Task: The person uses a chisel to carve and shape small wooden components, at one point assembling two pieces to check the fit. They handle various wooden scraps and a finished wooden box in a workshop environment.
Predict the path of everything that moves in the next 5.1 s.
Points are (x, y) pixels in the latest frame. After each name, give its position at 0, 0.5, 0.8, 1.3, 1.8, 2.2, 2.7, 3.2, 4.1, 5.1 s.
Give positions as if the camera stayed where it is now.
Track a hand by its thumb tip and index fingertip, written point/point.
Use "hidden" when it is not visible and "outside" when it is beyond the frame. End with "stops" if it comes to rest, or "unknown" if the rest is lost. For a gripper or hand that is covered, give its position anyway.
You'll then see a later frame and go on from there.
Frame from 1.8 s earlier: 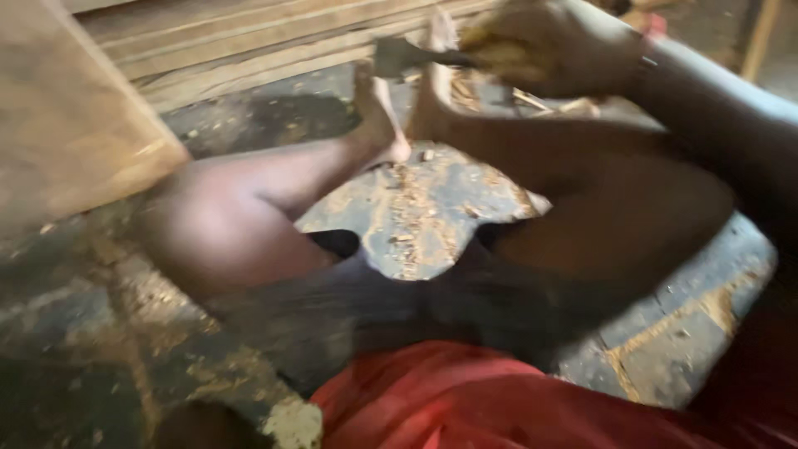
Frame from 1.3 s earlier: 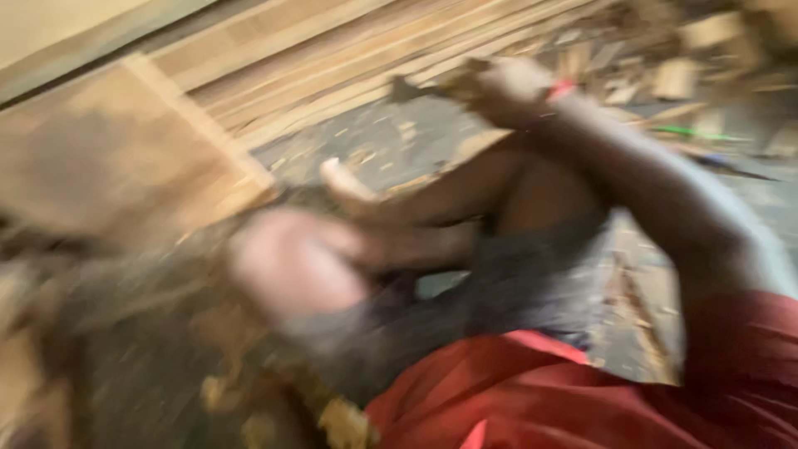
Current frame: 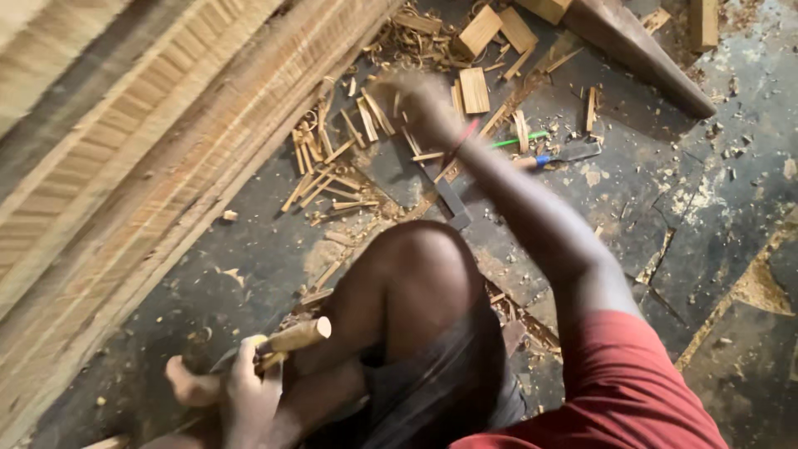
wide chisel with wooden handle: (272, 344) (263, 366) (269, 354) (310, 337) (262, 388) (279, 382) (287, 363) (276, 306) (260, 278) (260, 282)
wooden support block with raised edge: (546, 7) (506, 60) (488, 84) (463, 117) (302, 205) (207, 301) (211, 286) (207, 276) stops
thin wooden strip: (272, 360) (267, 370) (265, 374) (309, 350) (262, 397) (278, 391) (289, 372) (207, 298) (213, 282) (207, 267)
left hand: (278, 353)/(265, 340) (269, 364)/(260, 346) (271, 367)/(261, 347) (298, 342)/(303, 321) (238, 407)/(247, 382) (256, 398)/(259, 380) (265, 377)/(270, 364) (216, 328)/(214, 300) (191, 284)/(193, 275) (197, 275)/(201, 274)

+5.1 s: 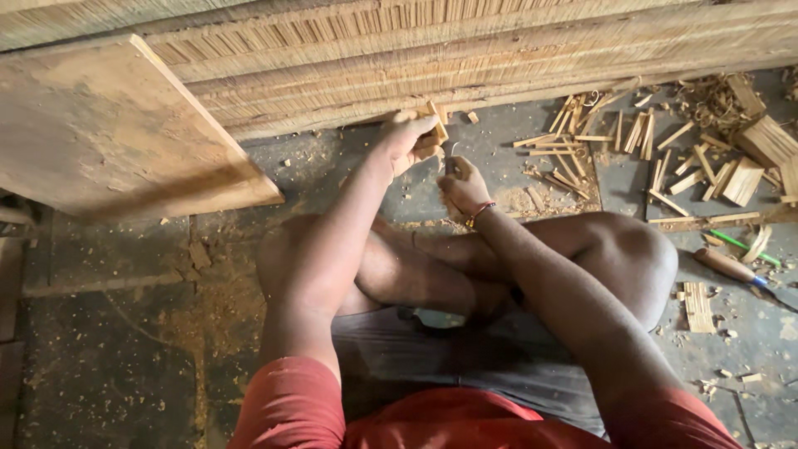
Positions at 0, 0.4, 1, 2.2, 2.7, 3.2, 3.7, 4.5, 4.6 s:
wide chisel with wooden handle: (449, 168) (448, 164) (449, 169) (444, 167) (453, 162) (440, 188) (432, 184) (429, 164) (425, 159)
thin wooden strip: (438, 121) (436, 116) (429, 126) (422, 116) (419, 125) stops
left hand: (435, 119)/(434, 121) (436, 117)/(433, 115) (432, 113)/(426, 116) (424, 137)/(421, 132) (421, 158)/(418, 153) (468, 180)/(459, 186) (460, 172)/(454, 176) (461, 151)/(454, 160) (459, 145)/(454, 154)
right hand: (439, 179)/(441, 167) (438, 178)/(440, 167) (439, 180)/(441, 167) (435, 184)/(439, 182) (443, 178)/(445, 177) (436, 206)/(430, 194) (430, 206)/(437, 197) (425, 190)/(427, 189) (423, 182)/(425, 182)

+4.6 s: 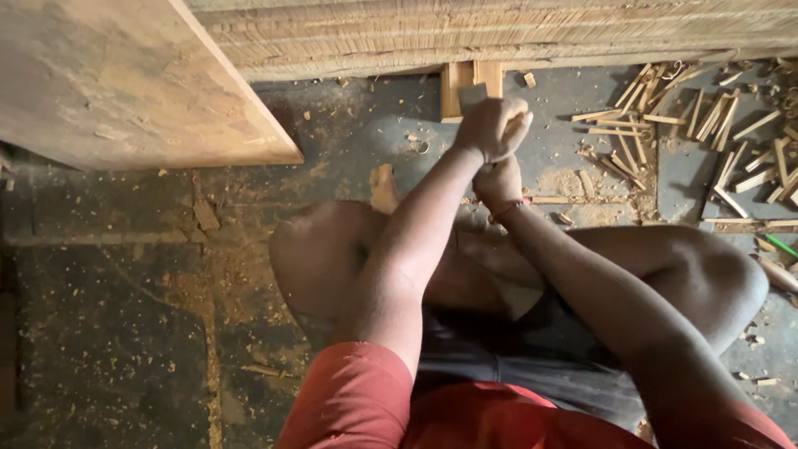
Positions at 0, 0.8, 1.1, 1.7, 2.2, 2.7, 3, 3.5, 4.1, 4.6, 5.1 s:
wide chisel with wooden handle: (484, 128) (495, 122) (569, 122) (529, 146) (522, 153) (540, 138) (539, 143) (505, 160) (495, 155) (490, 143) (484, 142)
left hand: (529, 116)/(519, 125) (469, 51)/(474, 61) (462, 103)/(457, 96) (477, 124)/(478, 126) (471, 113)/(477, 108) (471, 117)/(471, 118) (465, 116)/(470, 111) (460, 98)/(467, 84) (481, 95)/(486, 96) (485, 104)/(490, 97) (480, 108)/(480, 106)
right hand: (477, 156)/(478, 155) (482, 140)/(501, 106) (553, 137)/(580, 98) (528, 158)/(540, 121) (515, 165)/(525, 133) (522, 157)/(539, 131) (523, 157)/(524, 157) (494, 189)/(512, 146) (485, 184)/(497, 140) (477, 168)/(492, 131) (473, 154)/(472, 137)

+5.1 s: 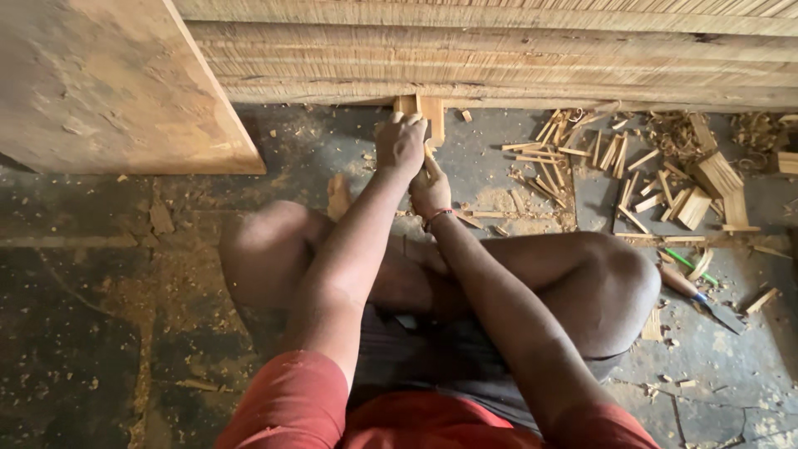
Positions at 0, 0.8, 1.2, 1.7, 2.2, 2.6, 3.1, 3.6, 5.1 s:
wide chisel with wooden handle: (424, 157) (414, 153) (417, 150) (422, 161) (425, 161) (427, 157) (421, 145) (491, 110) (448, 152)
thin wooden strip: (418, 109) (418, 109) (418, 109) (418, 109) (418, 109) (418, 109) (408, 104) (398, 99) (411, 105)
left hand: (420, 127)/(420, 125) (406, 138)/(417, 127) (409, 136)/(413, 124) (419, 133)/(417, 134) (420, 135)/(417, 137) (417, 146)/(421, 134) (398, 124)/(401, 112) (409, 123)/(400, 112) (403, 118)/(402, 133)
right hand: (414, 167)/(413, 153) (404, 160)/(404, 146) (408, 164)/(416, 138) (412, 167)/(420, 144) (414, 171)/(425, 146) (417, 163)/(424, 141) (416, 152)/(419, 131) (477, 126)/(506, 88) (441, 164)/(451, 137)

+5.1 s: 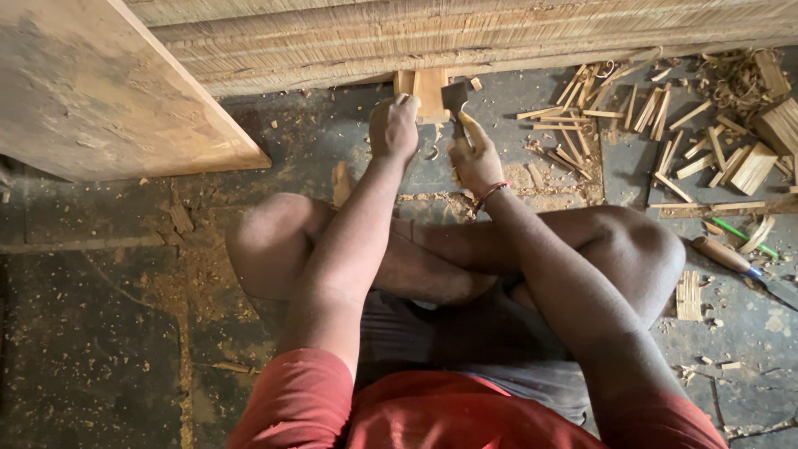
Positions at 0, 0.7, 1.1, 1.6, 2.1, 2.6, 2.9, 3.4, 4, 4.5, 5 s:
wide chisel with wooden handle: (459, 131) (463, 139) (442, 142) (433, 145) (430, 147) (426, 143) (423, 145) (430, 140) (426, 126) (424, 122) (432, 122)
left hand: (410, 102)/(411, 116) (421, 100)/(427, 90) (408, 96)/(418, 89) (408, 98)/(419, 88) (403, 101)/(416, 91) (410, 99)/(414, 94) (412, 101)/(415, 96) (417, 124)/(420, 108) (420, 124)/(415, 95) (419, 120)/(417, 106) (428, 118)/(426, 96)
right hand: (453, 145)/(461, 114) (452, 158)/(463, 127) (432, 171)/(444, 134) (426, 172)/(437, 135) (424, 173)/(433, 138) (418, 164)/(428, 131) (415, 159)/(427, 128) (424, 155)/(431, 130) (421, 133)/(420, 118) (426, 136)/(423, 126) (432, 130)/(430, 117)

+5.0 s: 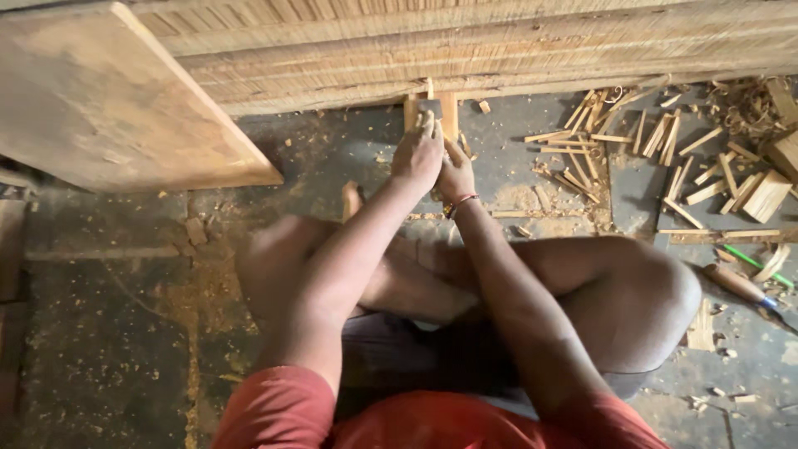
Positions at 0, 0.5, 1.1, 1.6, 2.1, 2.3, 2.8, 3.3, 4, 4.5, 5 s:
wide chisel with wooden handle: (438, 141) (435, 148) (464, 137) (449, 157) (456, 165) (461, 176) (444, 172) (440, 164) (439, 157) (447, 151) (439, 152)
left hand: (433, 136)/(432, 115) (421, 144)/(421, 117) (422, 120)/(426, 116) (425, 130)/(427, 124) (450, 133)/(449, 120) (475, 152)/(472, 151) (483, 162)/(471, 170) (480, 151)/(469, 158) (482, 132)/(468, 145) (485, 124)/(474, 140) (486, 115)/(470, 136)
right hand: (436, 148)/(436, 135) (439, 149)/(438, 133) (465, 144)/(471, 124) (447, 167)/(455, 145) (453, 181)/(460, 155) (443, 193)/(450, 171) (435, 201)/(439, 205) (435, 192)/(439, 201) (432, 180)/(435, 179) (436, 178)/(439, 173) (423, 168)/(429, 158)

